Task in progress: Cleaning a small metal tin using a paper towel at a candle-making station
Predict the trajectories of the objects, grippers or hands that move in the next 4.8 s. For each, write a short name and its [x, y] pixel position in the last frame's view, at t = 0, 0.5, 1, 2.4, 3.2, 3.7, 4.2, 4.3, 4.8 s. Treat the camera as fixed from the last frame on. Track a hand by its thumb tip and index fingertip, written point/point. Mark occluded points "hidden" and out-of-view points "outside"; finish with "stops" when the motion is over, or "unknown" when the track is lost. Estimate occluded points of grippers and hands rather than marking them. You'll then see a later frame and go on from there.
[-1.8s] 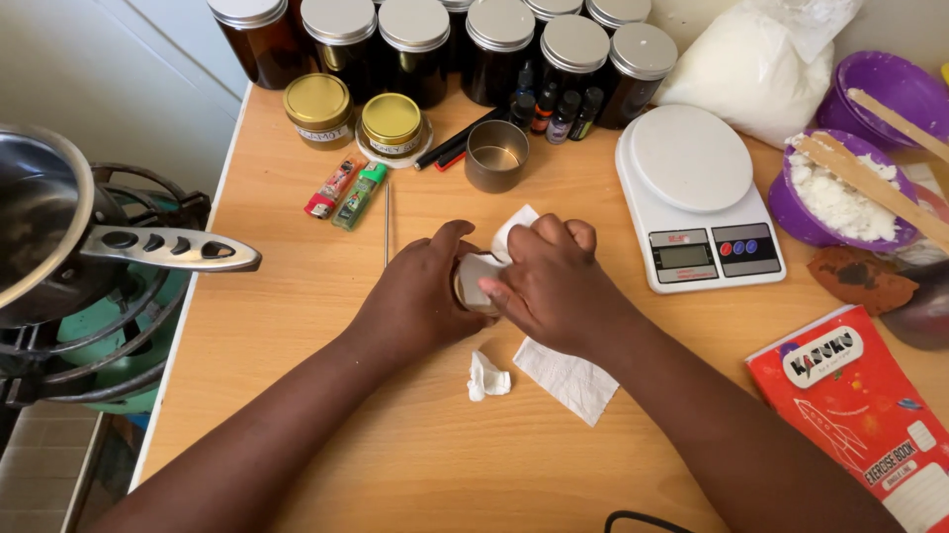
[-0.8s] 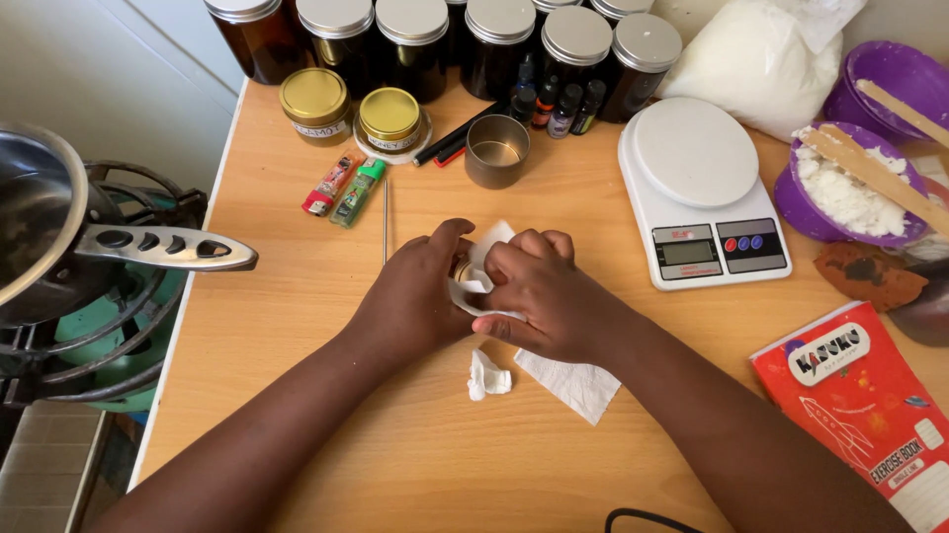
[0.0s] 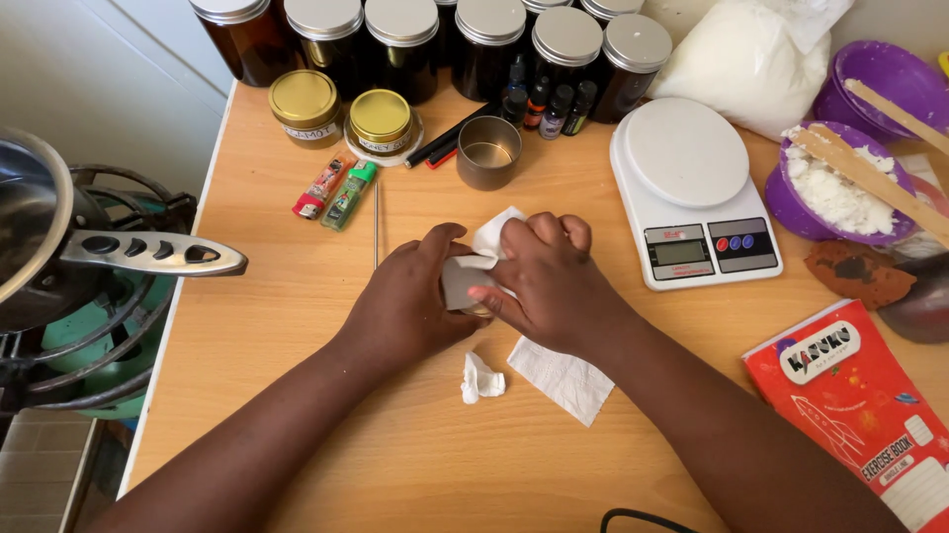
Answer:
shallow metal tin lid: [472, 287] [467, 283] [472, 283] [513, 266] [501, 259] [470, 274] [477, 285] stops
small open metal tin: [488, 152] [488, 152] [488, 152] [488, 152] [488, 152] [488, 152] [497, 152] [493, 150] [511, 181]
white paper towel: [483, 255] [476, 253] [483, 284] [470, 218] [529, 312] [558, 191] [612, 157] [613, 152] [497, 229]
left hand: [473, 319]/[464, 233] [476, 310]/[467, 237] [482, 318]/[463, 225] [478, 284]/[491, 300] [477, 302]/[484, 294] [472, 309]/[460, 296] [486, 178]/[496, 161] [488, 173]/[492, 168] [483, 257]/[491, 246]
right hand: [473, 301]/[519, 298] [468, 313]/[505, 303] [473, 301]/[497, 304] [541, 226]/[476, 225] [499, 249]/[493, 255] [591, 183]/[593, 165] [634, 182]/[633, 158] [632, 184]/[632, 160] [505, 276]/[500, 260]

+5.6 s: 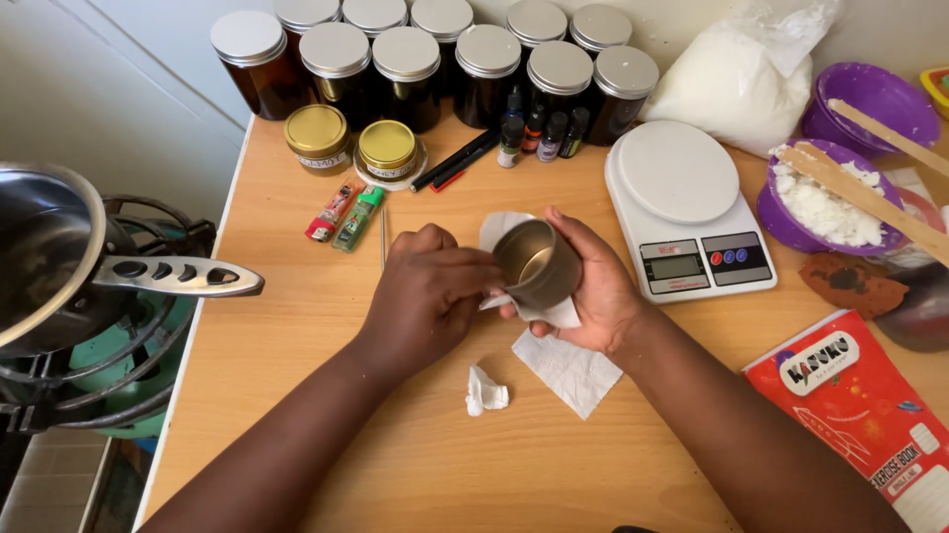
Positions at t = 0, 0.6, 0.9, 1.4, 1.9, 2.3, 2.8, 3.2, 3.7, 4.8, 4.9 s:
small open metal tin: [537, 264] [499, 257] [479, 254] [531, 270] [527, 268] [524, 266] [507, 273] [473, 275] [477, 258] stops
white paper towel: [531, 296] [486, 268] [499, 250] [507, 279] [482, 254] [505, 222] [536, 314] [489, 267] [483, 265] stops
left hand: [495, 284]/[507, 286] [472, 269]/[484, 272] [483, 277]/[500, 283] [492, 295]/[507, 291] [491, 270]/[494, 274] [488, 293]/[507, 304] [516, 327]/[503, 217] [483, 296]/[486, 224] [487, 284]/[484, 212] [475, 291]/[482, 216] [468, 291]/[481, 214]
right hand: [545, 209]/[502, 247] [512, 329]/[465, 240] [519, 263]/[497, 209] [541, 215]/[496, 251] [496, 297]/[470, 237] [545, 217]/[498, 235] [535, 219]/[506, 249] [492, 307]/[504, 256] [476, 341]/[454, 285] [448, 363]/[463, 268] [444, 357]/[474, 260]

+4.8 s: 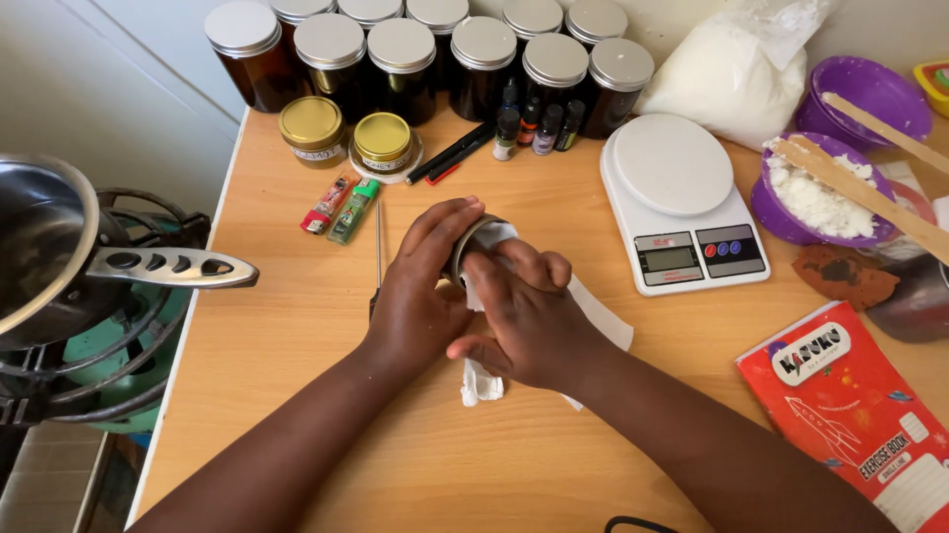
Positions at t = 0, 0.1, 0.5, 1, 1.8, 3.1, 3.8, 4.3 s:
white paper towel: [486, 249] [483, 252] [474, 260] [470, 261] [482, 249] [479, 260] [480, 257] [481, 266]
left hand: [474, 282]/[480, 207] [467, 282]/[479, 204] [475, 267]/[466, 204] [475, 257]/[466, 201] [470, 270]/[470, 202] [475, 278]/[475, 203] stops
right hand: [448, 353]/[462, 260] [443, 347]/[473, 252] [461, 373]/[453, 269] [461, 369]/[449, 262] [433, 351]/[469, 242] [456, 330]/[472, 277] [444, 343]/[479, 256] [446, 337]/[485, 276]

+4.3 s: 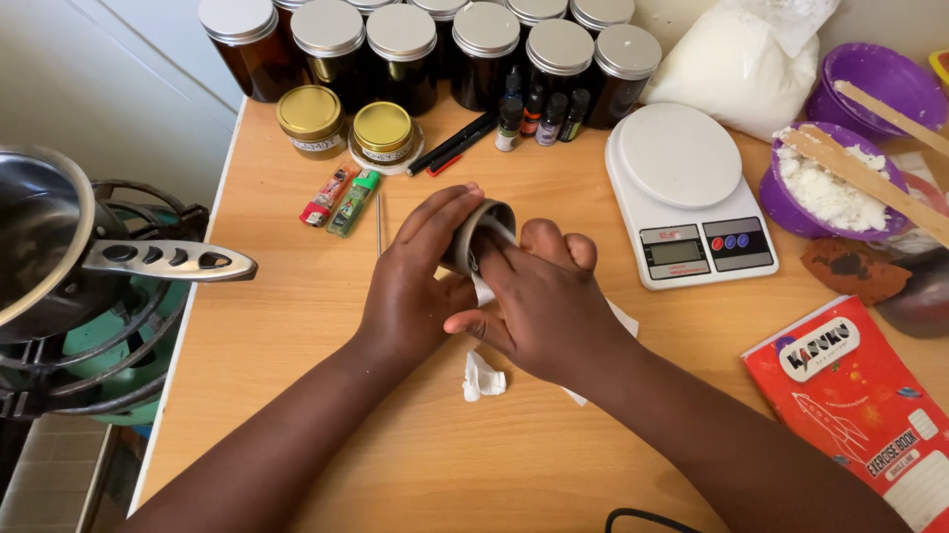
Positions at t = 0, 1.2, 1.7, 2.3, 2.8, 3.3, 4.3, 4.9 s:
small open metal tin: [477, 237] [499, 219] [477, 208] [507, 246] [462, 223] [430, 203] hidden [460, 226]
white paper towel: [483, 259] hidden [536, 210] [528, 192] [490, 217] [458, 223] [462, 228] [489, 200]
left hand: [478, 275]/[483, 197] [525, 270]/[482, 180] [485, 253]/[461, 160] [498, 187]/[509, 190] [447, 170]/[469, 170] [423, 156]/[453, 149] [441, 190]/[461, 176] [445, 175]/[459, 184]
right hand: [447, 331]/[487, 270] [558, 193]/[486, 190] [561, 196]/[556, 231] [527, 281]/[534, 181] [478, 321]/[488, 197] [450, 367]/[453, 227] [458, 361]/[463, 218] [473, 332]/[498, 192]

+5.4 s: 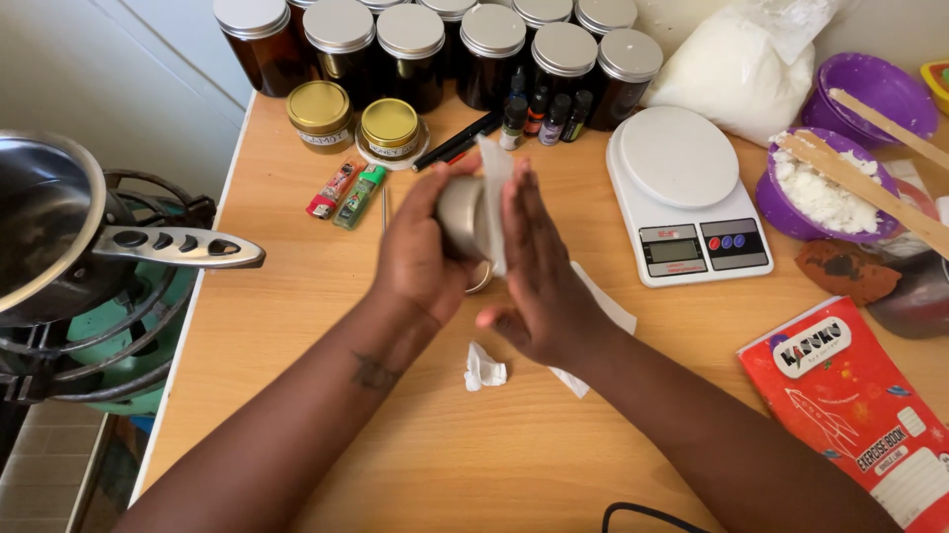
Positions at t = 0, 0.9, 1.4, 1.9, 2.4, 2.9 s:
small open metal tin: [464, 218] [527, 240] [520, 265] [484, 280] hidden hidden
white paper towel: [494, 200] [535, 225] [517, 311] [492, 255] [497, 272] [502, 288]
left hand: [444, 166]/[467, 162] [529, 250]/[530, 191] [499, 228]/[519, 178] [446, 184]/[524, 210] [570, 344]/[571, 199] [451, 204]/[534, 227]
right hand: [483, 329]/[503, 194] [548, 218]/[517, 207] [544, 230]/[497, 222] [496, 322]/[463, 277] [540, 240]/[509, 214] [483, 341]/[482, 272]

